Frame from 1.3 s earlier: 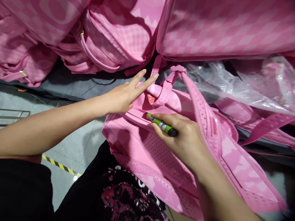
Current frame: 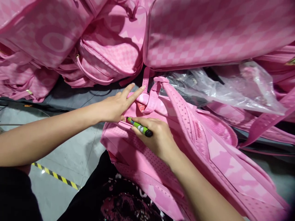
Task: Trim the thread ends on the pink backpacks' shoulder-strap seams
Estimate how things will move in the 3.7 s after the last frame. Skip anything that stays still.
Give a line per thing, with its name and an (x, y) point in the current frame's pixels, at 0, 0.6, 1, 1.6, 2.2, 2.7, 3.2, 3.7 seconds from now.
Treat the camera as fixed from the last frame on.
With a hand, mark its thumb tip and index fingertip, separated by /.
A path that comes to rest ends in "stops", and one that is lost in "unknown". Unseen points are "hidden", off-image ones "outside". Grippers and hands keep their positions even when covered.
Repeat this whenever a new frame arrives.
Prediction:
green pen-shaped thread trimmer: (140, 127) (133, 126) (132, 127) (233, 72) outside (249, 160) (175, 134) (148, 124)
pink checkered backpack: (182, 157) (181, 160) (169, 157) (161, 159) (159, 162) (155, 193) (155, 167) (144, 160)
small black tag card: hidden hidden hidden hidden (233, 92) (169, 129) (147, 118) (134, 122)
left hand: (122, 116)/(144, 88) (123, 114)/(143, 90) (122, 113)/(141, 90) (122, 114)/(142, 91) (133, 109)/(143, 87) (146, 129)/(152, 129) (122, 126)/(124, 118) (121, 128)/(121, 124)
right hand: (132, 127)/(128, 120) (128, 127)/(124, 120) (125, 125)/(121, 119) (230, 78)/(228, 75) (267, 84)/(258, 82) (199, 137)/(186, 133) (171, 127)/(157, 124) (149, 121)/(143, 121)

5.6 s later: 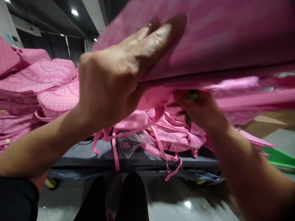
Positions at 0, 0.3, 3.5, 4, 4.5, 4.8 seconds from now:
green pen-shaped thread trimmer: (192, 98) (150, 131) (148, 163) (134, 169) (129, 169) (127, 172)
pink checkered backpack: (198, 55) (150, 79) (140, 102) stops
pink checkered backpack: (58, 98) (58, 98) (113, 168) (121, 146) (118, 142) (121, 143)
left hand: (158, 65)/(180, 16) (143, 92)/(149, 87) (124, 157)/(121, 147) unknown
right hand: (176, 96)/(172, 97) (143, 130)/(140, 129) (145, 159)/(142, 161) (133, 167)/(130, 166) (128, 170)/(128, 163) (128, 172)/(127, 170)

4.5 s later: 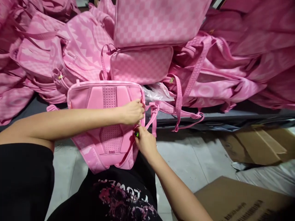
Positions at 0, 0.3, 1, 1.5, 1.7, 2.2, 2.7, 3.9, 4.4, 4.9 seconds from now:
green pen-shaped thread trimmer: (137, 133) (135, 135) (131, 139) (156, 124) (153, 123) (144, 122) (144, 120) (152, 126) (146, 127) (134, 117)
pink checkered backpack: (107, 123) (107, 122) (108, 122) (102, 119) (100, 119) (100, 116) (99, 116) (103, 124) (131, 154) (131, 142)
left hand: (141, 120)/(138, 117) (139, 119)/(134, 115) (128, 100)/(121, 95) (127, 118)/(126, 113) (128, 116)/(126, 116) (127, 115)/(126, 119) (126, 116)/(126, 120) (125, 120)/(122, 115) (128, 120)/(128, 119) (124, 107)/(125, 94)
right hand: (136, 135)/(135, 127) (135, 136)/(135, 132) (133, 137)/(133, 135) (160, 118)/(150, 119) (148, 119)/(147, 116) (135, 118)/(136, 121) (133, 117)/(135, 119) (139, 120)/(140, 111) (139, 128)/(130, 121) (129, 113)/(127, 106)

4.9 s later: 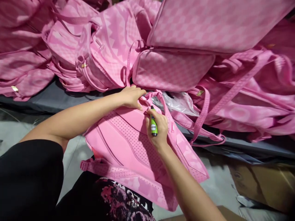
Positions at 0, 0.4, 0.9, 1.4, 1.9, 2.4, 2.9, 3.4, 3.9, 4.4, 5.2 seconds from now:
green pen-shaped thread trimmer: (153, 123) (138, 131) (151, 141) (153, 123) (154, 125) (154, 125) (158, 122) (154, 123) (155, 122) (152, 122) (150, 123)
pink checkered backpack: (141, 147) (126, 140) (143, 153) (137, 145) (135, 143) (137, 140) (137, 140) (137, 140) (135, 140) stops
left hand: (142, 109)/(146, 95) (135, 109)/(148, 96) (139, 117)/(151, 98) (138, 114)/(146, 97) (135, 112)/(145, 98) (139, 117)/(159, 98) (140, 116)/(155, 99) (141, 114)/(155, 98) (142, 113)/(155, 99) stops
right hand: (148, 118)/(147, 109) (133, 124)/(131, 121) (143, 132)/(140, 128) (145, 123)/(142, 120) (148, 124)/(141, 121) (149, 124)/(143, 122) (151, 122)/(144, 121) (148, 123)/(142, 123) (148, 122)/(143, 123) (147, 120)/(142, 122) (149, 124)/(141, 123)

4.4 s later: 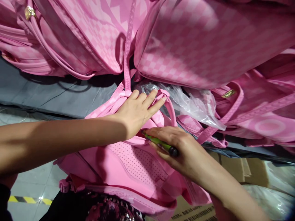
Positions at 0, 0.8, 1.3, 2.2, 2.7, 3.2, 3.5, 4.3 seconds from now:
green pen-shaped thread trimmer: (160, 143) (156, 142) (159, 141) (130, 151) (123, 151) (127, 152) (123, 145) (115, 141)
pink checkered backpack: (129, 160) (128, 160) (128, 159) (144, 177) (142, 171) (142, 171) (136, 170) (129, 169)
left hand: (143, 116)/(164, 98) (142, 117)/(163, 97) (143, 117)/(164, 98) (102, 122)/(131, 97) (100, 121)/(132, 98) (96, 122)/(123, 92) (97, 118)/(122, 92) (97, 118)/(121, 93)
right hand: (151, 138)/(143, 140) (153, 141)/(141, 140) (150, 138)/(141, 135) (122, 151)/(117, 139) (117, 149)/(114, 141) (118, 148)/(114, 140) (111, 142)/(109, 131) (107, 139)/(107, 131)

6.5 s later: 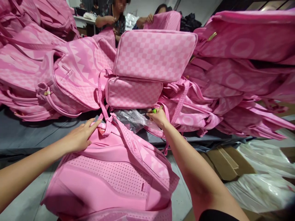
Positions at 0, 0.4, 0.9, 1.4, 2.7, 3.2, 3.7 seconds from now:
green pen-shaped thread trimmer: (153, 111) (156, 111) (142, 129) (117, 137) (132, 152) hidden (154, 62)
pink checkered backpack: (113, 175) (114, 174) (118, 184) (117, 179) (109, 175) hidden outside
small black tag card: hidden hidden (118, 134) (105, 138) hidden hidden hidden
left hand: (88, 139)/(100, 120) (88, 139)/(101, 120) (113, 132)/(115, 128) (87, 152)/(79, 130) (88, 156)/(90, 149) unknown

